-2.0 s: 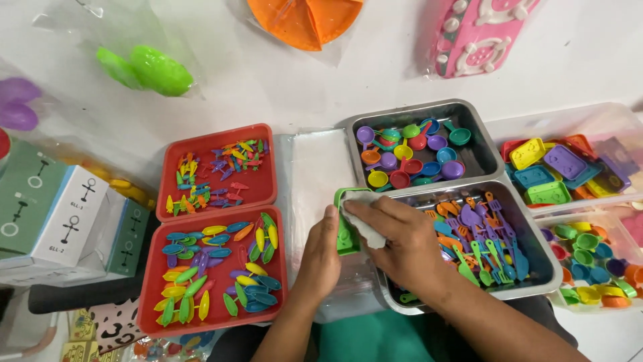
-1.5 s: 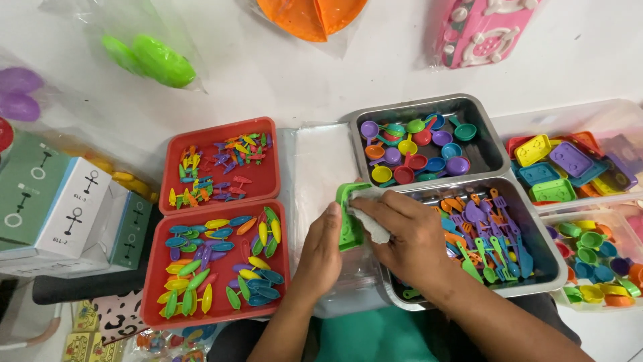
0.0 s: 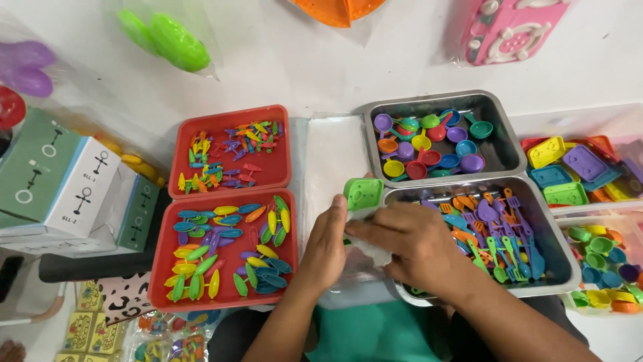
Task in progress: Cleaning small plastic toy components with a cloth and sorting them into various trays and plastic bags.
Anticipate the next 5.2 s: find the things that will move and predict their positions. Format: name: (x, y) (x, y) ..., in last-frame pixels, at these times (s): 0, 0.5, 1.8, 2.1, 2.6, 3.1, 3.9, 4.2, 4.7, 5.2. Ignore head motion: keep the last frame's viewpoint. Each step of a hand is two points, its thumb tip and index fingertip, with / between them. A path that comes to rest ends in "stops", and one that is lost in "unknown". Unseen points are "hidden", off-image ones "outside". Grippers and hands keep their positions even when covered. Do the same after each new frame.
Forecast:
green toy stove: (362, 203) (364, 201) (357, 205) (360, 206) (349, 201) (344, 197) (351, 200) (359, 196) (362, 207) (369, 212)
gray cleaning cloth: (371, 238) (371, 240) (378, 223) (376, 229) (371, 228) (374, 236) (377, 268) (376, 221) (383, 216) (412, 215)
left hand: (331, 208)/(360, 217) (338, 204)/(366, 210) (338, 194)/(361, 190) (343, 198)/(375, 198) (324, 194)/(362, 203) (311, 194)/(346, 159) (322, 201)/(354, 168) (338, 203)/(362, 171) (340, 202)/(366, 186) (345, 199)/(379, 177)
right hand: (369, 236)/(353, 224) (372, 232)/(352, 224) (377, 220)/(359, 201) (375, 227)/(357, 207) (384, 229)/(361, 209) (362, 230)/(355, 220) (372, 243)/(356, 227) (367, 239)/(355, 213) (395, 236)/(367, 204) (401, 206)/(399, 193)

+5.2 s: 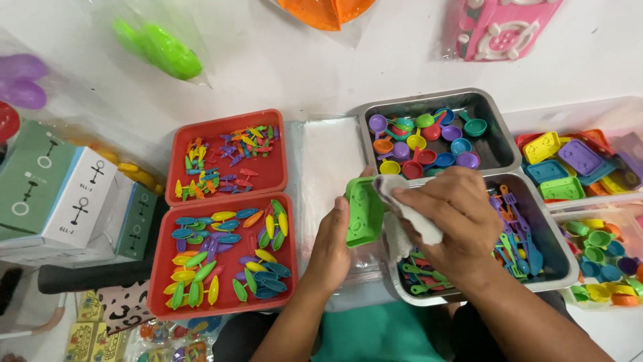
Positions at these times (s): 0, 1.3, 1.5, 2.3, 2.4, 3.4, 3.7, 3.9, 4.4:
green toy stove: (365, 211) (348, 201) (322, 188) (352, 236) (351, 226) (330, 191) (307, 198) (305, 199) (331, 202)
gray cleaning cloth: (407, 213) (380, 195) (348, 200) (351, 193) (356, 190) (352, 212) (343, 225) (347, 215) (362, 204)
left hand: (341, 198)/(375, 176) (323, 193)/(334, 160) (301, 195)/(333, 161) (318, 201)/(355, 191) (322, 196)/(362, 201) (300, 189)/(337, 154) (270, 195)/(307, 150) (263, 197)/(300, 150) (291, 190)/(338, 149)
right hand: (396, 204)/(394, 192) (380, 218)/(364, 189) (356, 249)/(324, 213) (369, 229)/(341, 183) (371, 226)/(345, 176) (366, 245)/(340, 212) (361, 259)/(331, 230) (368, 252)/(341, 223) (371, 240)/(349, 206)

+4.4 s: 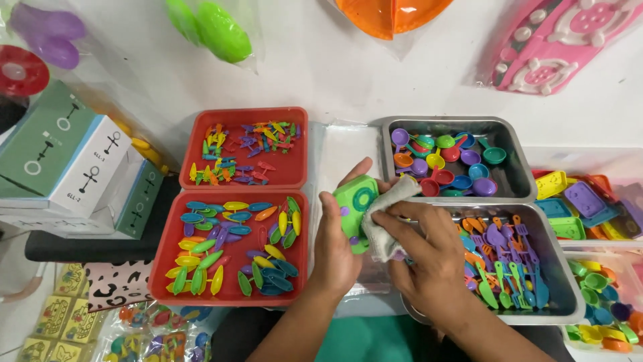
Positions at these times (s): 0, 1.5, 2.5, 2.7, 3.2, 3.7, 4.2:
green toy stove: (358, 211) (328, 185) (318, 184) (316, 184) (360, 183) (353, 177) (353, 177)
gray cleaning cloth: (387, 216) (350, 231) (352, 217) (345, 228) (498, 183) (458, 221) (402, 222)
left hand: (319, 194)/(367, 159) (296, 185)/(329, 158) (298, 188)/(353, 174) (290, 177)/(315, 159) (375, 180)/(360, 148) (449, 217)/(439, 177) (404, 203)/(392, 196)
right hand: (391, 254)/(375, 217) (357, 285)/(333, 241) (362, 275)/(333, 225) (366, 284)/(329, 238) (496, 177)/(495, 172) (448, 218)/(449, 188) (422, 213)/(425, 203)

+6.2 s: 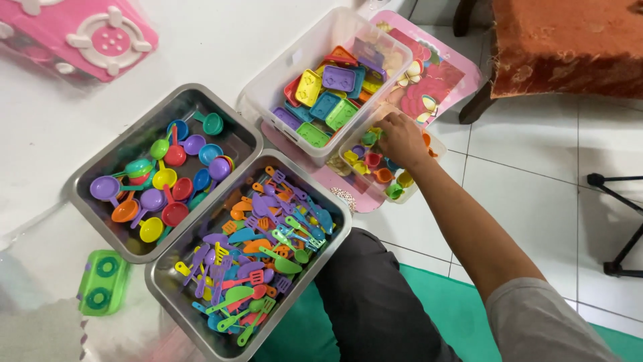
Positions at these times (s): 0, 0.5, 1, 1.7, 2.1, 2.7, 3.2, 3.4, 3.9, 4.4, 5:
yellow toy pot: hidden hidden (372, 125) outside outside outside outside outside outside outside outside
right hand: (383, 140)/(377, 127) (374, 130)/(376, 120) (370, 134)/(378, 120) outside outside outside/(53, 360) outside/(60, 348) outside/(73, 351) outside outside outside

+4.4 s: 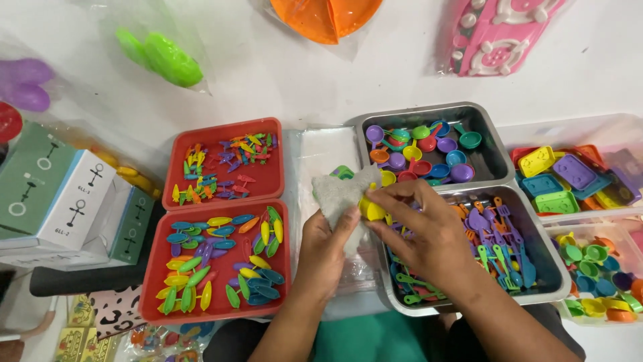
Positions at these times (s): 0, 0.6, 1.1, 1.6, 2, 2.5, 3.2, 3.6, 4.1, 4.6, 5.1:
gray cleaning cloth: (344, 199) (358, 211) (364, 219) (363, 223) (376, 226) (365, 216) (370, 221) (374, 224) (369, 215) (358, 223) (368, 206)
yellow toy pot: (373, 206) (383, 210) (375, 204) (381, 207) (385, 218) (385, 205) (384, 211) (386, 213) (381, 203) (382, 218) (379, 200)
left hand: (349, 211)/(360, 201) (367, 225)/(369, 209) (370, 226)/(377, 218) (370, 223)/(380, 222) (369, 216)/(375, 220) (347, 208)/(363, 217) (366, 209)/(374, 216) (354, 202)/(375, 212) (373, 220)/(379, 213) (343, 198)/(364, 204) (339, 203)/(363, 186)
right hand: (374, 225)/(370, 191) (384, 223)/(378, 196) (380, 221)/(386, 198) (381, 223)/(391, 186) (390, 222)/(382, 197) (388, 221)/(390, 192) (387, 222)/(375, 202) (385, 225)/(375, 201) (383, 224)/(377, 189) (388, 233)/(380, 203) (382, 217)/(383, 181)

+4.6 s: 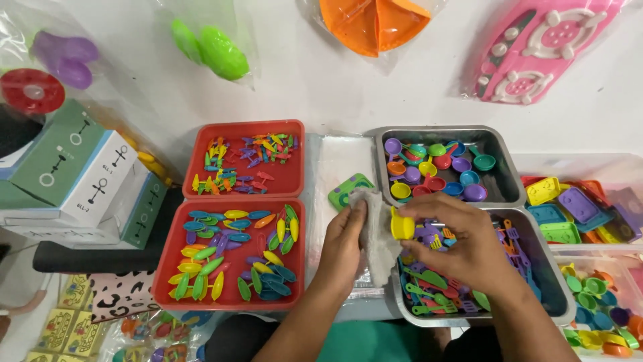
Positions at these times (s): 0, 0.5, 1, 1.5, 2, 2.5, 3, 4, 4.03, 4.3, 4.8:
green toy stove: (350, 190) (350, 190) (350, 190) (350, 190) (350, 190) (351, 195) (341, 171) (348, 167) stops
gray cleaning cloth: (374, 229) (384, 213) (379, 220) (375, 223) (289, 181) (260, 185) (266, 183) (320, 192) (318, 189) (318, 186) (318, 179)
yellow toy pot: (403, 225) (401, 207) (406, 214) (388, 240) (364, 187) (360, 185) (353, 164) (342, 162) stops
red toy pan: (442, 161) (442, 161) (442, 161) (442, 161) (442, 161) (442, 161) (442, 161) (442, 161) (442, 161) (445, 150) (450, 120)
left hand: (362, 204)/(380, 211) (355, 208)/(379, 194) (383, 235)/(387, 220) (374, 230)/(376, 224) (296, 166)/(290, 166) (269, 165)/(266, 161) (277, 164)/(271, 165) (331, 196)/(314, 232) (328, 201)/(306, 236) (323, 200)/(326, 200) (326, 192)/(327, 219)
right hand: (405, 241)/(401, 211) (399, 225)/(405, 190) (405, 242)/(406, 198) (391, 266)/(388, 224) (370, 203)/(357, 179) (367, 206)/(349, 179) (360, 184)/(343, 159) (460, 155)/(450, 149) (458, 155)/(445, 148) (454, 146)/(446, 139) (462, 142)/(458, 139)

